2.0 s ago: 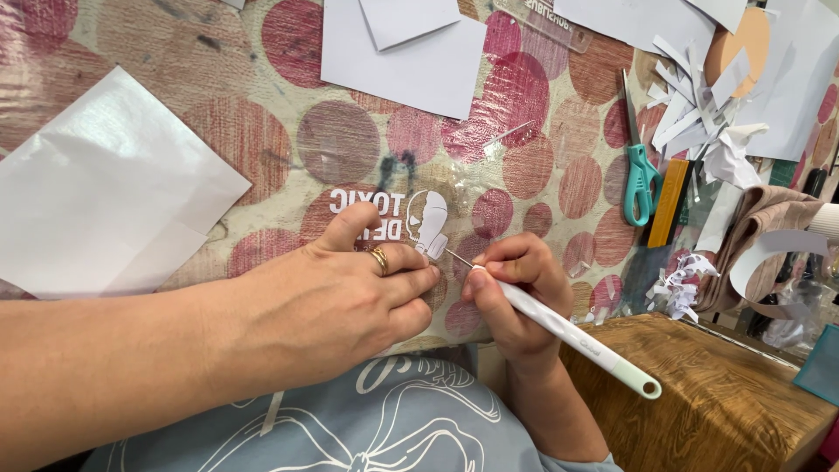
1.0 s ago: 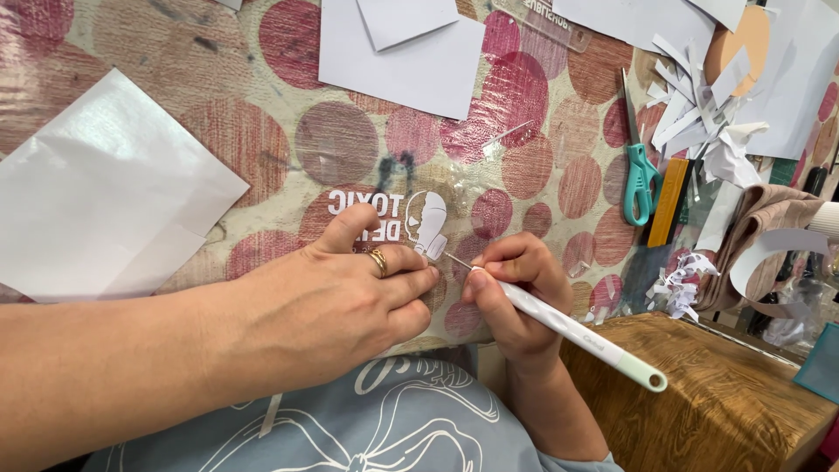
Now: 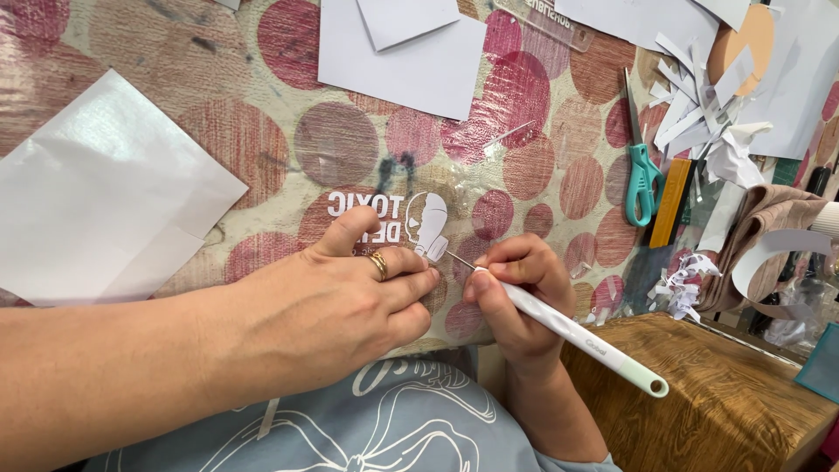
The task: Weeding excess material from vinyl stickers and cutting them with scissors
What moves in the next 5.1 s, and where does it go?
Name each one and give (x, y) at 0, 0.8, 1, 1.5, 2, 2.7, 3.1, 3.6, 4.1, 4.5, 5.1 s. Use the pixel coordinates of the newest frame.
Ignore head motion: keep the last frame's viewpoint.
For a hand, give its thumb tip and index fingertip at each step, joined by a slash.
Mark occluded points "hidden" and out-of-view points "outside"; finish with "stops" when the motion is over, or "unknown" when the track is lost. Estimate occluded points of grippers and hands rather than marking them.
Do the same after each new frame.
white weeding tool: (565, 328) (564, 331) (566, 330) (582, 311) (581, 291) (534, 318) (513, 335) (512, 339) (561, 276) (544, 297) (550, 286)
right hand: (481, 273)/(501, 285) (479, 273)/(501, 284) (477, 273)/(499, 286) (504, 275)/(527, 282) (484, 253)/(504, 254) (453, 264)/(485, 272) (448, 275)/(464, 279) (447, 278)/(463, 276) (486, 241)/(504, 244) (461, 256)/(486, 261) (469, 248)/(489, 255)

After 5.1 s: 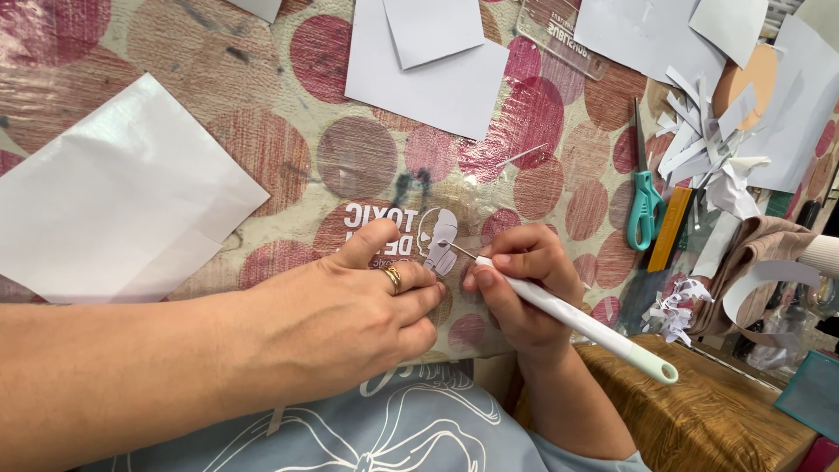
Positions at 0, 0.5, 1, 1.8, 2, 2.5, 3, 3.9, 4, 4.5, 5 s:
white weeding tool: (562, 311) (466, 334) (455, 323) (488, 414) (476, 409) (552, 362) (547, 340) stops
left hand: (404, 333)/(409, 324) (395, 332)/(394, 328) (400, 334)/(394, 330) (424, 371)/(404, 329) (411, 336)/(404, 328) (400, 340)/(402, 339) (397, 343)/(398, 343) stops
right hand: (484, 268)/(503, 276) (454, 260)/(453, 247) (446, 240)/(449, 233) (449, 364)/(456, 346) (433, 349)/(443, 341) (476, 302)/(500, 299) (470, 278)/(496, 291) stops

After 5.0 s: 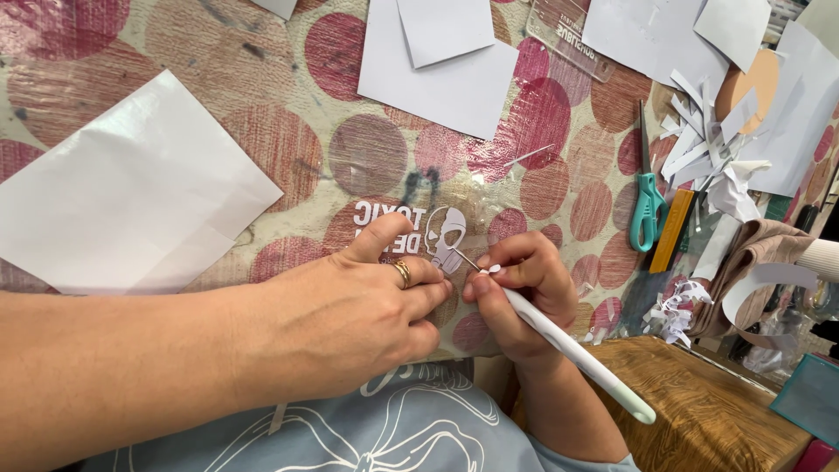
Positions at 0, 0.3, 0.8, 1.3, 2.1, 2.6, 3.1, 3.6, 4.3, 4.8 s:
white weeding tool: (554, 334) (555, 331) (556, 317) (579, 348) (497, 375) (533, 386) (500, 369) (569, 301) (539, 223) (564, 293)
clear sheet with white TOXIC DETAIL vinyl sticker: (414, 233) (415, 234) (416, 235) (415, 235) (433, 250) (438, 233) (429, 232) (425, 220) (435, 224) (444, 229)
left hand: (404, 337)/(403, 342) (408, 339)/(403, 340) (406, 342)/(404, 340) (410, 337)/(409, 339) (467, 340)/(433, 357) (463, 319)/(430, 320) (447, 318)/(414, 326) (442, 315)/(408, 315) (438, 321)/(402, 325) (440, 318)/(410, 326)
right hand: (481, 276)/(507, 290) (482, 274)/(507, 287) (504, 252)/(522, 266) (544, 286)/(565, 294) (471, 304)/(471, 290) (508, 300)/(515, 289) (477, 293)/(486, 278) (551, 222)/(562, 220) (552, 165)/(551, 160) (563, 234)/(565, 225)

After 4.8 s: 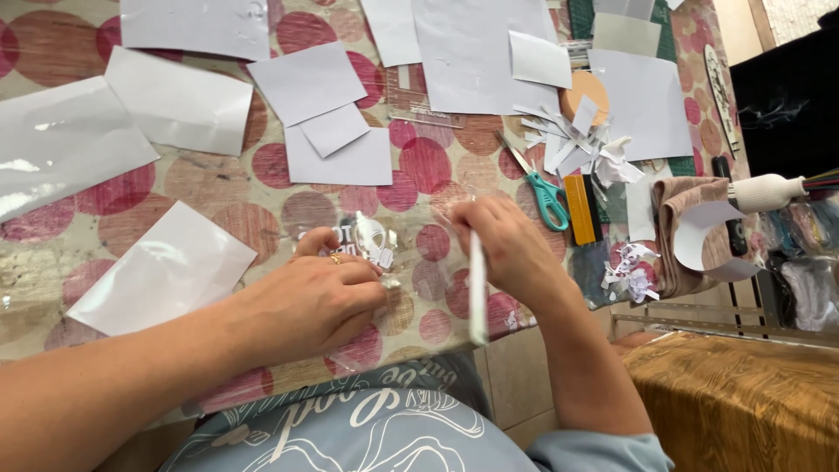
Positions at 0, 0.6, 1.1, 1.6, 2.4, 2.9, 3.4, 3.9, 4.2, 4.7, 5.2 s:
white weeding tool: (477, 273) (694, 320) (625, 305) (614, 305) (645, 336) (661, 332) (615, 328) (599, 330) (635, 346) (531, 334) (495, 316)
clear sheet with white TOXIC DETAIL vinyl sticker: (357, 245) (332, 242) (329, 236) (330, 235) (333, 240) (332, 240) (332, 239) (334, 240) (334, 240) (361, 244) (389, 268)
left hand: (374, 304)/(358, 319) (368, 313)/(375, 311) (364, 306)/(372, 300) (361, 308)/(374, 300) (366, 311)/(375, 307) (364, 311)/(374, 310) (367, 313)/(375, 310) (370, 313)/(378, 308) (370, 313)/(379, 309) (386, 330)/(386, 328) (388, 338)/(384, 350)
right hand: (458, 232)/(457, 225) (666, 291)/(662, 287) (648, 286)/(643, 283) (651, 285)/(650, 285) (669, 298)/(664, 299) (669, 303)/(664, 294) (645, 299)/(649, 300) (631, 307)/(634, 299) (651, 310)/(647, 313) (494, 278)/(492, 271) (439, 276)/(469, 277)

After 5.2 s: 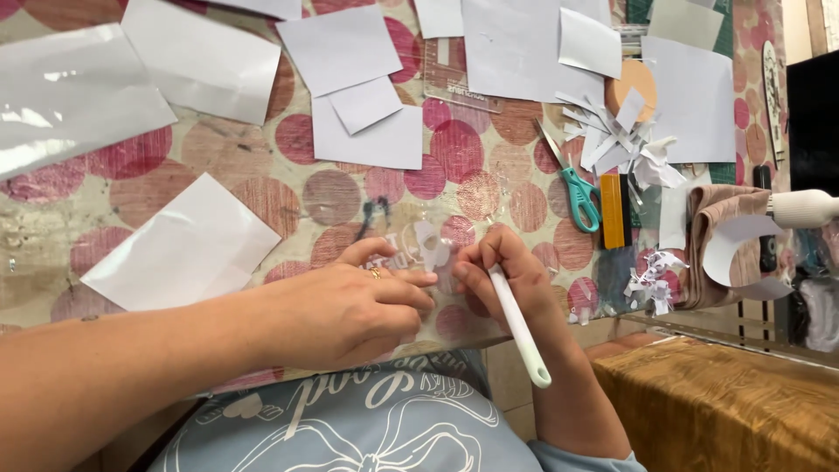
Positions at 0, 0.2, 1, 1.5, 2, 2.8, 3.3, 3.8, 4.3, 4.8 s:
white weeding tool: (511, 312) (514, 312) (494, 319) (563, 332) (582, 277) (540, 257) stops
clear sheet with white TOXIC DETAIL vinyl sticker: (404, 250) (414, 251) (418, 245) (419, 246) (422, 236) (408, 240) stops
small white backing paper: (590, 45) (590, 45) (590, 45) (590, 45) (590, 45) (590, 45) (575, 43) (639, 35) (639, 237) (581, 249)
left hand: (402, 329)/(396, 340) (403, 320)/(394, 331) (404, 251)/(374, 258) (380, 209)/(402, 244) (407, 270)/(370, 273) (407, 315)/(408, 308) unknown
right hand: (459, 267)/(491, 271) (467, 266)/(491, 264) (470, 272)/(481, 266) (527, 269)/(532, 256) (551, 253)/(560, 271) (600, 170)/(608, 165) (578, 76)/(583, 24) (670, 54)/(671, 38) (650, 264)/(723, 240) (613, 275)/(619, 257)

